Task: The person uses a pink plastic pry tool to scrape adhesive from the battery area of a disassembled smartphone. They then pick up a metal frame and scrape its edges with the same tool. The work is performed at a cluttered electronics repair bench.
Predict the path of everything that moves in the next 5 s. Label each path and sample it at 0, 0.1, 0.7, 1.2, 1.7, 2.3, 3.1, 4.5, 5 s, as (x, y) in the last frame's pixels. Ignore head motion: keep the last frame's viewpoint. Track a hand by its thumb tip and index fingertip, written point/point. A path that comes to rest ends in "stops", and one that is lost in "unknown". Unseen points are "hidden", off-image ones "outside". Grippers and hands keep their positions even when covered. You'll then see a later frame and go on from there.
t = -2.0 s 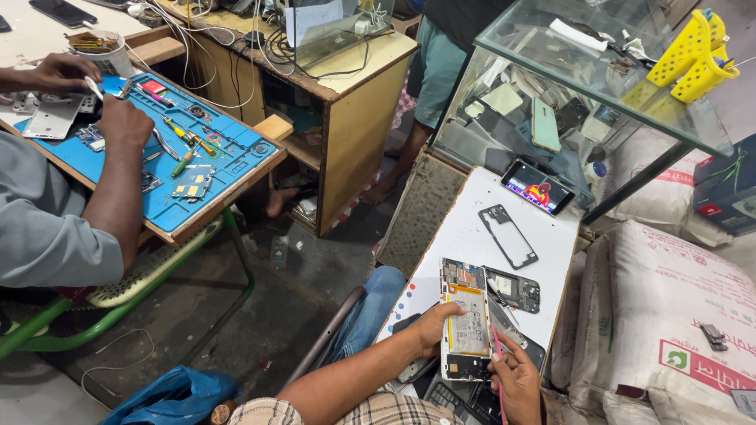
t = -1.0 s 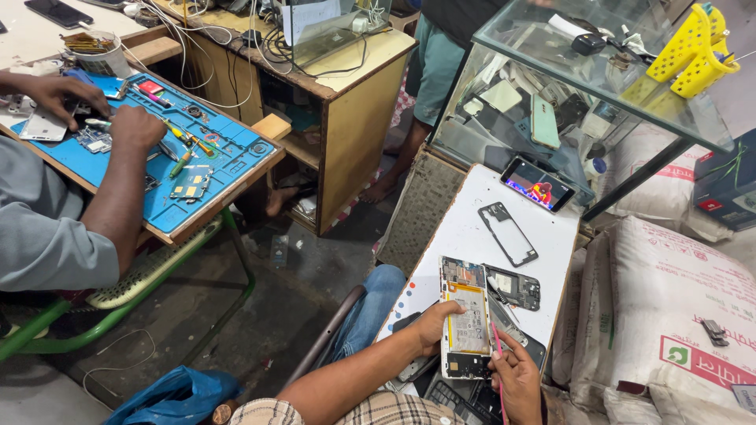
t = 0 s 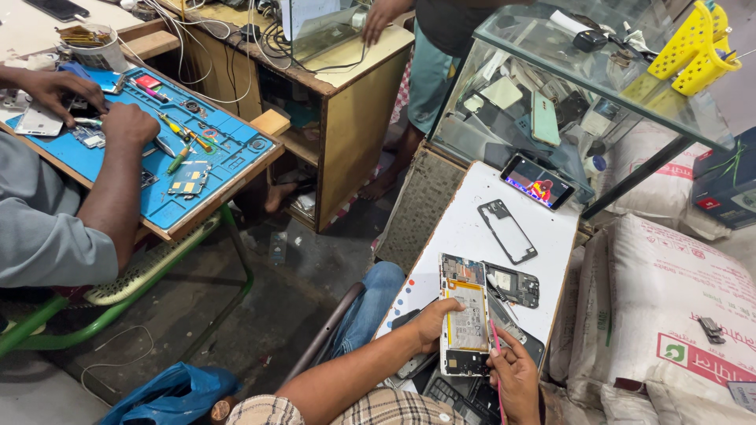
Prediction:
pink plastic pry tool: (500, 371) (500, 371) (499, 371) (499, 372) (499, 372) (499, 370) (498, 384) (506, 390) (506, 393)
right hand: (492, 352)/(496, 331) (492, 351)/(496, 330) (492, 351)/(495, 331) (491, 351)/(495, 331) (491, 352)/(496, 331) (490, 351)/(495, 330) (490, 356)/(494, 332) (507, 348)/(516, 323) (506, 348)/(503, 329)

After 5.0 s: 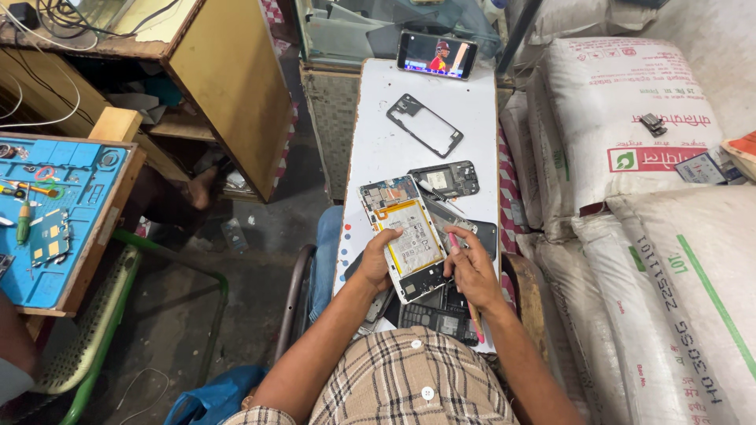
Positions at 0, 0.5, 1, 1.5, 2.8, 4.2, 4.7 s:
left hand: (398, 231)/(419, 223) (398, 231)/(417, 224) (398, 231)/(418, 223) (399, 233)/(419, 224) (395, 231)/(417, 222) (373, 214)/(412, 212) (370, 214)/(413, 212)
right hand: (454, 246)/(447, 228) (454, 244)/(442, 241) (454, 244)/(450, 259) (451, 246)/(439, 258) (445, 248)/(435, 246) stops

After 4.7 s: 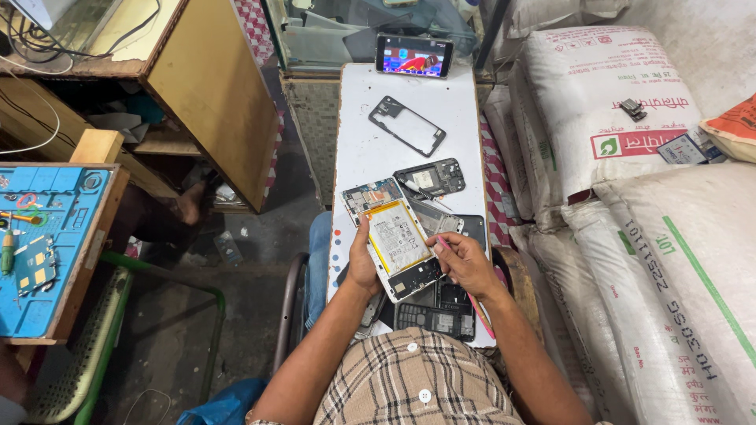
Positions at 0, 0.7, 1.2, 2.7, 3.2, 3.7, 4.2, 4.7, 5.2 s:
left hand: (360, 216)/(402, 211) (358, 215)/(402, 210) (359, 213)/(406, 209) (340, 215)/(403, 206) stops

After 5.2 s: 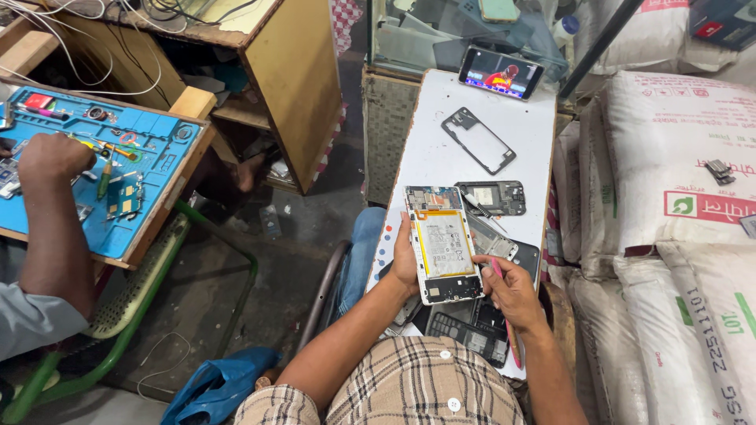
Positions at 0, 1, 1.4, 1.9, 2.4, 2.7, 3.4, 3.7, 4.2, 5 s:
right hand: (486, 270)/(475, 261) (469, 287)/(473, 258) (469, 284)/(472, 257) stops

